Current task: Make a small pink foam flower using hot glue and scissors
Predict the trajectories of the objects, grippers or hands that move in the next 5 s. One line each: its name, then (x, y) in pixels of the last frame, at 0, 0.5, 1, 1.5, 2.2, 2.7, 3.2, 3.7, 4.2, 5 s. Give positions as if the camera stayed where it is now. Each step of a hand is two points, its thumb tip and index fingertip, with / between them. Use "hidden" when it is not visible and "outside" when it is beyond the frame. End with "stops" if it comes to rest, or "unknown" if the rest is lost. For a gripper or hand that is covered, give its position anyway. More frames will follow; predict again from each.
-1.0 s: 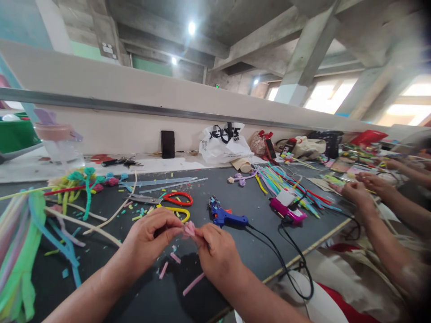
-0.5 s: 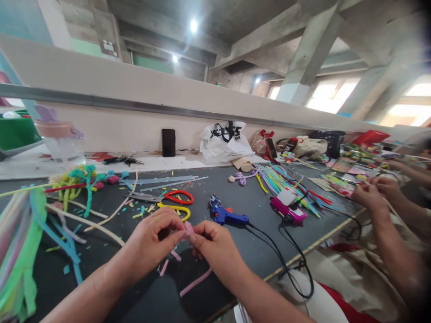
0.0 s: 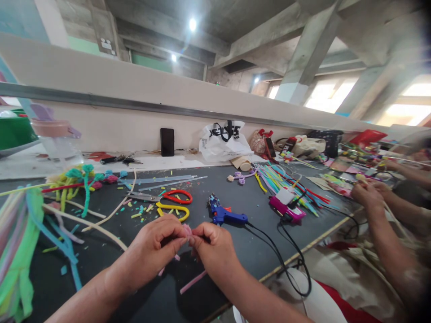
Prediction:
left hand: (185, 236)/(186, 245) (184, 230)/(185, 234) (185, 232)/(184, 243) (185, 232)/(189, 224) (182, 231)/(182, 234) (183, 230)/(182, 236) (183, 232)/(183, 237) (187, 228)/(184, 235) (184, 228)/(183, 229) (184, 234)/(185, 242)
right hand: (188, 236)/(191, 245) (192, 233)/(192, 242) (193, 235)/(190, 246) (186, 238)/(187, 236) (189, 233)/(190, 241) (188, 233)/(190, 243) (191, 235)/(192, 243) (189, 235)/(192, 242) (190, 231)/(193, 241) (188, 236)/(193, 249)

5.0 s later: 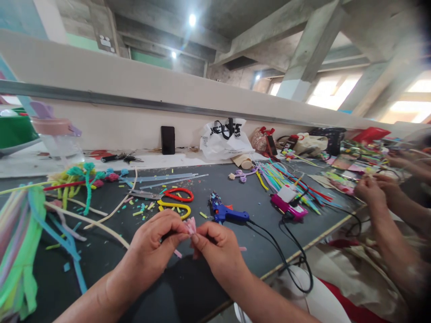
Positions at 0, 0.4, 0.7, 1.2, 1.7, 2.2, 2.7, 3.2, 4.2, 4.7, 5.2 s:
pink pipe-cleaner flower: (191, 226) (197, 224) (186, 227) (188, 227) (193, 225) (195, 228) (196, 235) (192, 226) (194, 230) (193, 225) (193, 225)
left hand: (187, 231)/(188, 240) (187, 233)/(190, 205) (191, 237)/(194, 243) (194, 240)/(186, 239) (189, 230)/(193, 234) (188, 229)/(194, 235) (193, 237)/(195, 246) (187, 231)/(189, 239) (187, 233)/(189, 241) (187, 231)/(191, 228) (187, 232)/(191, 230)
right hand: (190, 234)/(195, 247) (197, 232)/(194, 237) (186, 239)/(184, 248) (206, 232)/(203, 234) (204, 230)/(201, 224) (204, 229)/(201, 227) (207, 230)/(203, 229) (208, 234)/(206, 233) (202, 232)/(201, 237) (201, 233)/(198, 232) (197, 228)/(197, 231)

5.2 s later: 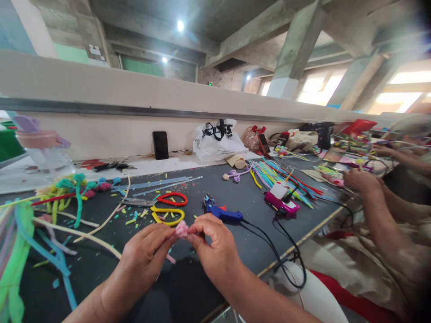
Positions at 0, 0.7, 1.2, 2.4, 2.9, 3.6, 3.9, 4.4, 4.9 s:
pink pipe-cleaner flower: (182, 230) (183, 232) (185, 237) (183, 233) (184, 234) (183, 239) (181, 237) (183, 239) (183, 233)
left hand: (176, 237)/(180, 235) (176, 237)/(182, 235) (185, 242)/(179, 261) (180, 239)/(174, 260) (180, 240)/(175, 260) (185, 250)/(187, 255) (179, 243)/(180, 258) (184, 249)/(182, 267) (184, 239)/(182, 269)
right hand: (186, 232)/(186, 235) (189, 230)/(186, 236) (197, 232)/(189, 240) (191, 237)/(189, 240) (190, 238)/(189, 240) (184, 250)/(184, 232) (196, 242)/(191, 232) (197, 238)/(191, 240) (196, 238)/(189, 240)

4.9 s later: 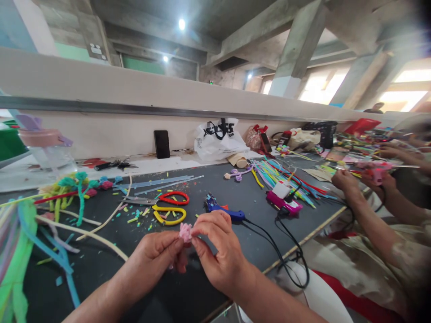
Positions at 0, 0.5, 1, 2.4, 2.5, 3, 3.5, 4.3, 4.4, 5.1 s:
pink pipe-cleaner flower: (186, 232) (186, 232) (183, 230) (187, 239) (189, 243) (191, 231) (185, 233) stops
left hand: (187, 238)/(184, 268) (186, 238)/(184, 267) (185, 232)/(185, 260) (187, 243)/(185, 260) (186, 244)/(187, 251) (171, 237)/(173, 235) (176, 236)/(172, 240) (177, 231)/(175, 239) (179, 230)/(176, 238) (178, 239)/(179, 244)
right hand: (198, 237)/(192, 239) (195, 234)/(191, 239) (202, 231)/(195, 234) (183, 248)/(177, 239) (189, 245)/(182, 238) (192, 235)/(187, 246) (184, 241)/(183, 255) (184, 239)/(180, 253) (184, 234)/(181, 255) (185, 235)/(186, 259)

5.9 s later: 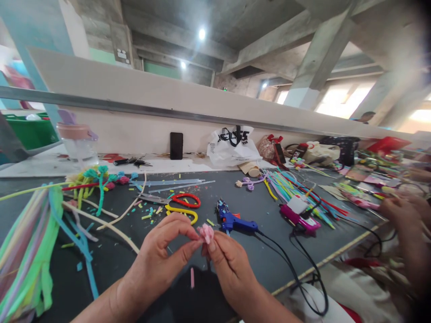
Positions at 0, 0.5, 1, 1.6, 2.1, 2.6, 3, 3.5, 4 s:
pink pipe-cleaner flower: (207, 234) (204, 236) (202, 240) (201, 242) (201, 242) (203, 241) (207, 234) (207, 240) (204, 238)
left hand: (195, 240)/(196, 242) (196, 236)/(195, 243) (198, 235)/(195, 248) (192, 248)/(198, 250) (198, 246)/(198, 251) (200, 246)/(200, 253) (189, 234)/(193, 232) (194, 245)/(201, 242) (193, 244)/(198, 243)
right hand: (208, 242)/(204, 260) (206, 244)/(205, 264) (209, 241)/(212, 267) (209, 243)/(215, 266) (207, 244)/(213, 266) (211, 242)/(215, 267) (211, 240)/(209, 261) stops

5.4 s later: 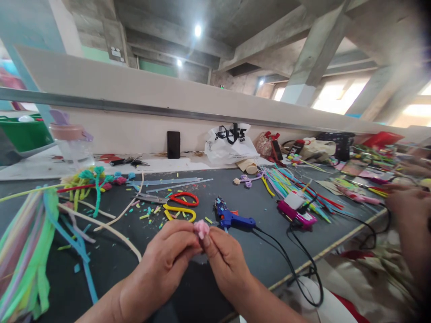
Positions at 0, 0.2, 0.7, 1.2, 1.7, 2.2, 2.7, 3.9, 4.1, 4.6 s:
pink pipe-cleaner flower: (202, 230) (200, 235) (200, 238) (210, 239) hidden hidden hidden outside outside outside
left hand: (191, 244)/(198, 248) (188, 240)/(193, 238) (191, 241)/(194, 241) (194, 251)/(199, 231) unknown
right hand: (204, 238)/(200, 253) (205, 241)/(201, 254) (204, 245)/(202, 260) (216, 251)/(207, 261) unknown

